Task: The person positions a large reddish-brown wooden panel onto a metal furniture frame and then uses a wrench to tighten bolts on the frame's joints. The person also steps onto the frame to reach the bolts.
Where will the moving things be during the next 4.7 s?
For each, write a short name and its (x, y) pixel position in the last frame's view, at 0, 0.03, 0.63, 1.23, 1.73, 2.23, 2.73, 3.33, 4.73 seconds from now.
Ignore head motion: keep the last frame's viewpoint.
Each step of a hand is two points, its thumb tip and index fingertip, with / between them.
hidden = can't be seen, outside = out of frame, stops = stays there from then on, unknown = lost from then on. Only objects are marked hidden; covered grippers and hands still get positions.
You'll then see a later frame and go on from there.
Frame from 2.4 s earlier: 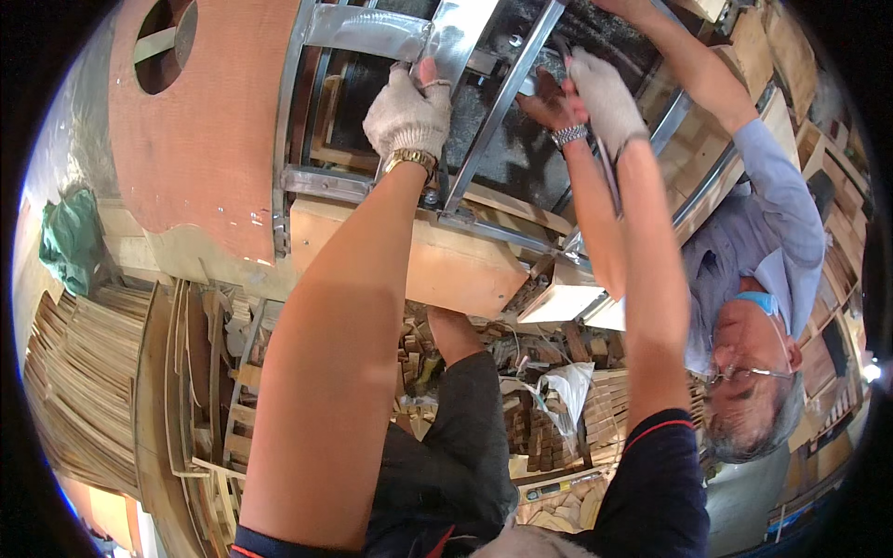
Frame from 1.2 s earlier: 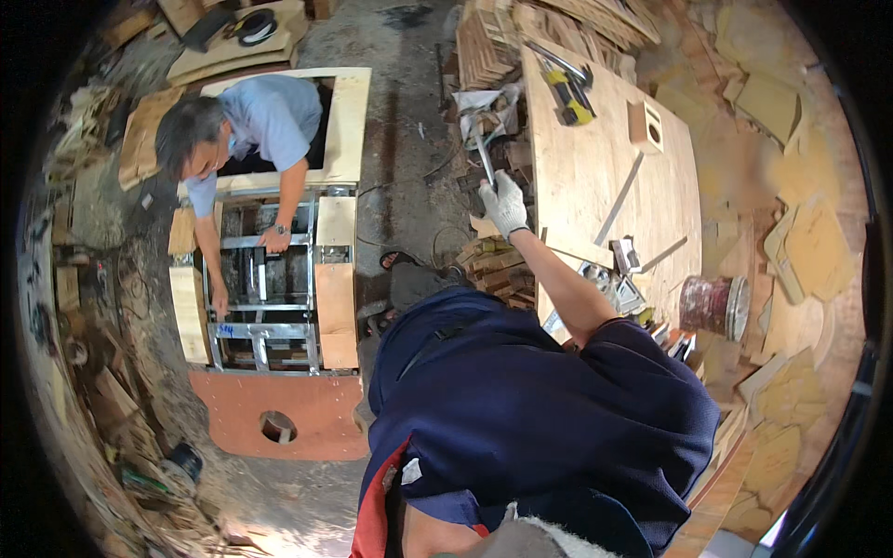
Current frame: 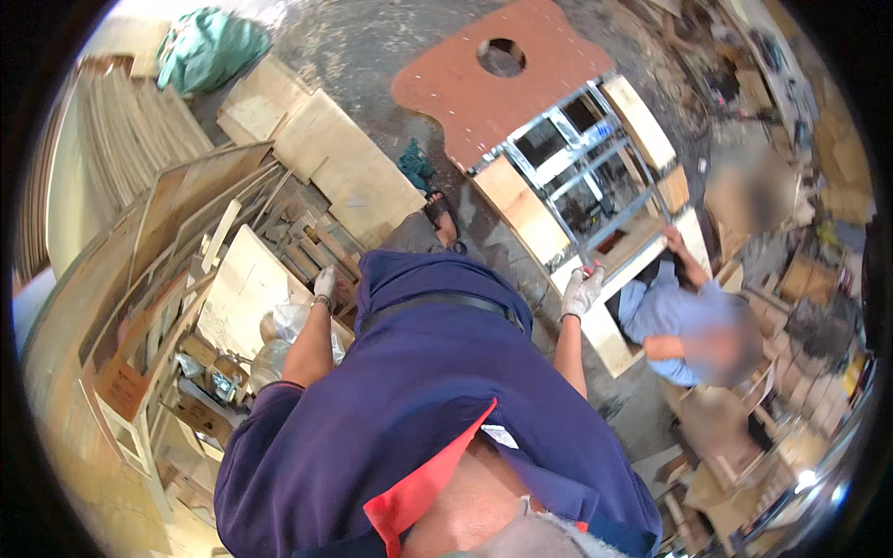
left hand: (333, 258)/(338, 261) (332, 262)/(338, 264) (333, 233)/(339, 237) (258, 43)/(263, 50) outside outside outside outside (768, 59)/(765, 60)
right hand: (581, 276)/(595, 266) (578, 262)/(591, 251) (500, 160)/(504, 163) outside (401, 73)/(397, 82) (329, 34)/(327, 41) (397, 30)/(393, 31) outside (584, 12)/(581, 10)

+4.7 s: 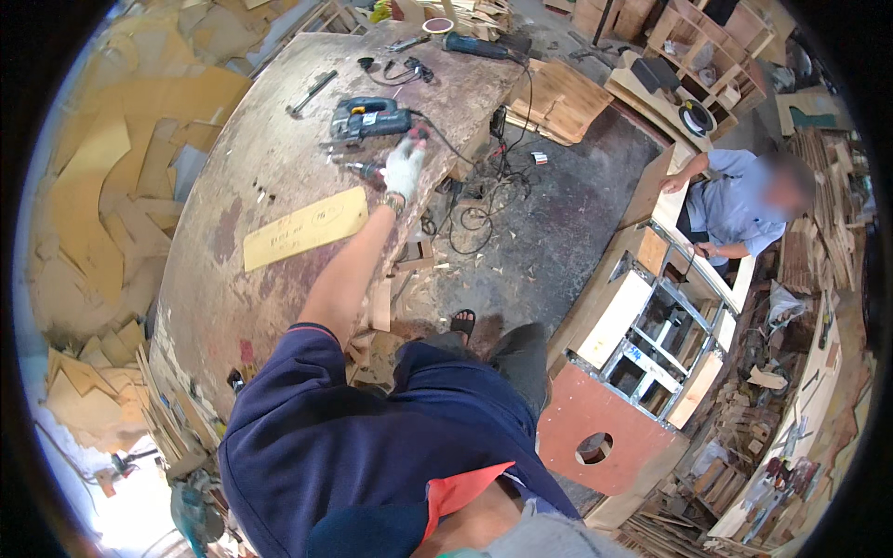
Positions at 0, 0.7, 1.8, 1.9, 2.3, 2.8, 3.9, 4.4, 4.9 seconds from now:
black hand controller with cable: (391, 70) (401, 70) (697, 196) (701, 206) (711, 235) (694, 223) hidden hidden (694, 224)
black power cord with plug: (474, 216) (474, 216) (474, 216) (474, 216) (474, 216) (474, 216) (466, 213) (514, 238) (601, 273)
left hand: (422, 145)/(418, 144) (413, 77)/(395, 84) (572, 145)/(563, 136) (549, 163)/(538, 152) (541, 203)/(529, 196) (528, 195)/(517, 197) (514, 183)/(510, 177) (583, 201)/(579, 197) (653, 220)/(650, 218)
right hand: (536, 417)/(532, 417) (671, 274)/(668, 276) (697, 209)/(693, 208) (699, 216)/(694, 214) (714, 248)/(706, 245) (700, 244)/(692, 253) (575, 267)/(585, 283) (671, 243)/(677, 245) (683, 247)/(683, 249)

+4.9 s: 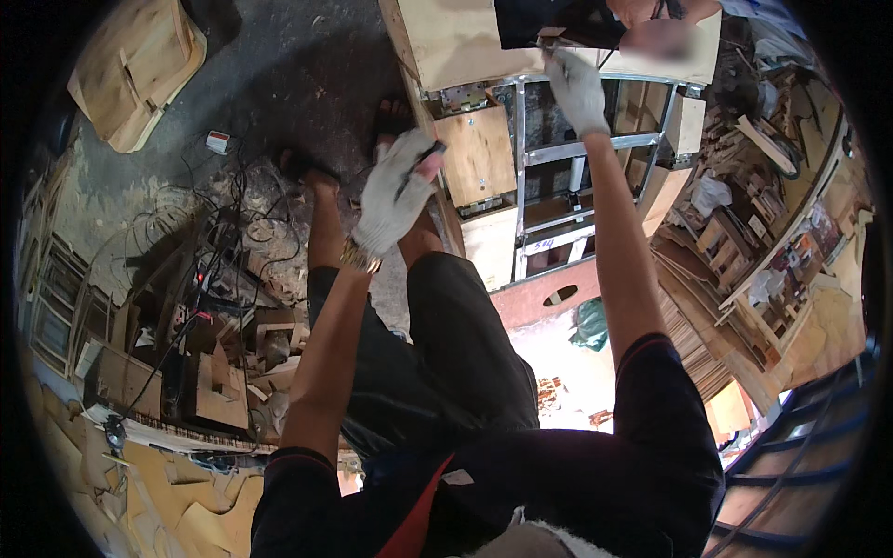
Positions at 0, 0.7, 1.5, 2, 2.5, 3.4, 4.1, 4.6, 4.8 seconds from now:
black hand controller with cable: (555, 49) (578, 133) (567, 136) (558, 141) (552, 140) hidden hidden hidden (500, 402)
black power cord with plug: (430, 151) (503, 132) (503, 145) (496, 149) (490, 150) hidden hidden (314, 241) (314, 241)
left hand: (432, 169)/(423, 135) (497, 146)/(494, 126) (499, 155)/(494, 142) (495, 148)/(487, 146) (483, 147)/(480, 143) (478, 57)/(469, 22) (233, 341)/(202, 326) (206, 392)/(179, 396) (207, 383)/(172, 394)
right hand: (550, 63)/(549, 56) (535, 141)/(534, 127) (532, 147)/(532, 135) (527, 147)/(521, 138) (525, 149)/(519, 138) (532, 169)/(539, 157) (402, 369)/(405, 360) (429, 369)/(432, 357) (441, 406)/(452, 396)

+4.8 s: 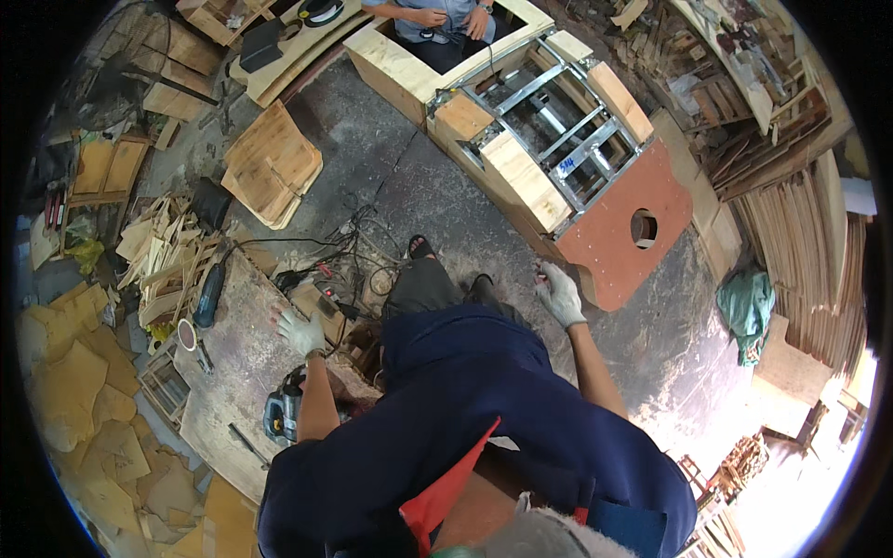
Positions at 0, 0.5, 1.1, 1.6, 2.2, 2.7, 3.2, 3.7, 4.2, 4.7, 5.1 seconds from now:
left hand: (311, 313)/(276, 300) (309, 306)/(275, 296) (305, 302)/(274, 294) (306, 301)/(275, 294) (304, 302)/(280, 297) (300, 299)/(278, 296) stops
right hand: (538, 284)/(540, 263) (569, 419)/(570, 394) (558, 421)/(559, 413) (567, 414)/(565, 397) (568, 414)/(563, 399) (560, 419)/(559, 411) (558, 408)/(554, 393) (556, 411)/(556, 396) (557, 420)/(558, 410) (557, 413)/(554, 390) (557, 418)/(558, 412)

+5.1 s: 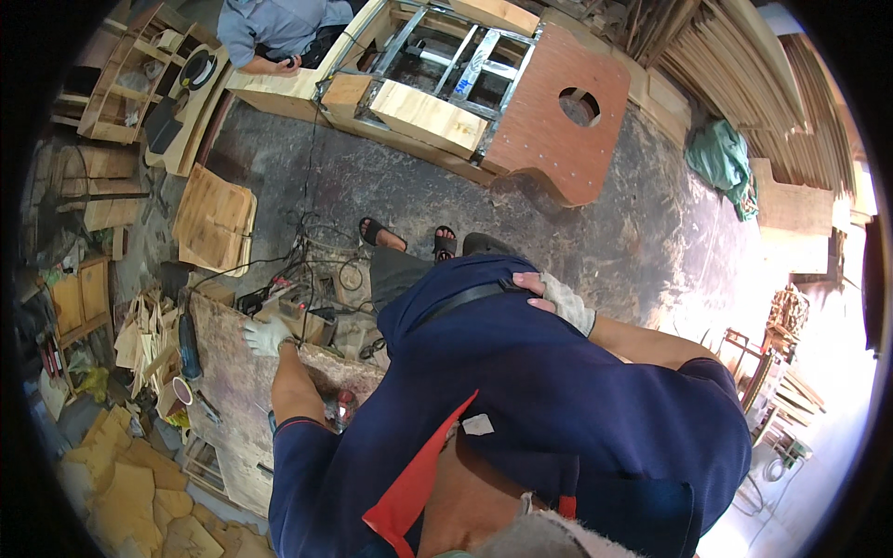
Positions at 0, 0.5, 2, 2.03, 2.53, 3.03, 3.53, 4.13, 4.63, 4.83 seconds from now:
right hand: (535, 314)/(526, 302) (536, 311)/(518, 286) (532, 318)/(516, 293) (532, 319)/(516, 294) (533, 313)/(521, 298) (535, 313)/(524, 299) (534, 309)/(524, 295) (538, 312)/(527, 299) (533, 308)/(517, 283) (533, 304)/(518, 283)

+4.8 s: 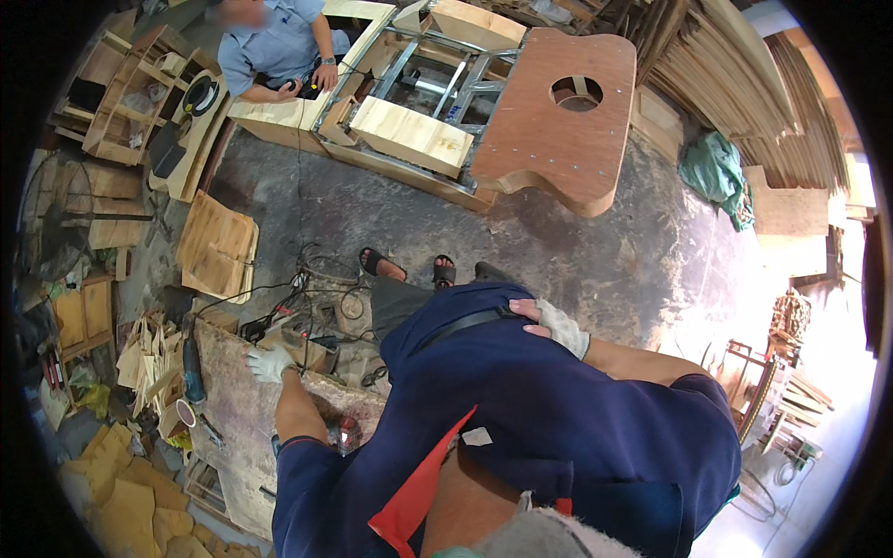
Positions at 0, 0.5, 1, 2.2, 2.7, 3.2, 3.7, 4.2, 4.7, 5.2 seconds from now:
left hand: (268, 345)/(245, 349) (266, 345)/(246, 350) (266, 345)/(248, 349) (270, 351)/(243, 354) (312, 288)/(276, 295) (407, 151)/(382, 145) (387, 113)/(351, 121) stops
right hand: (528, 331)/(512, 310) (528, 333)/(512, 310) (529, 333)/(513, 310) (561, 284)/(547, 248) (597, 92)/(626, 98) (603, 93)/(625, 95) (614, 98)/(627, 99) (619, 99)/(629, 99) (625, 100)/(640, 106) (606, 89)/(635, 96)

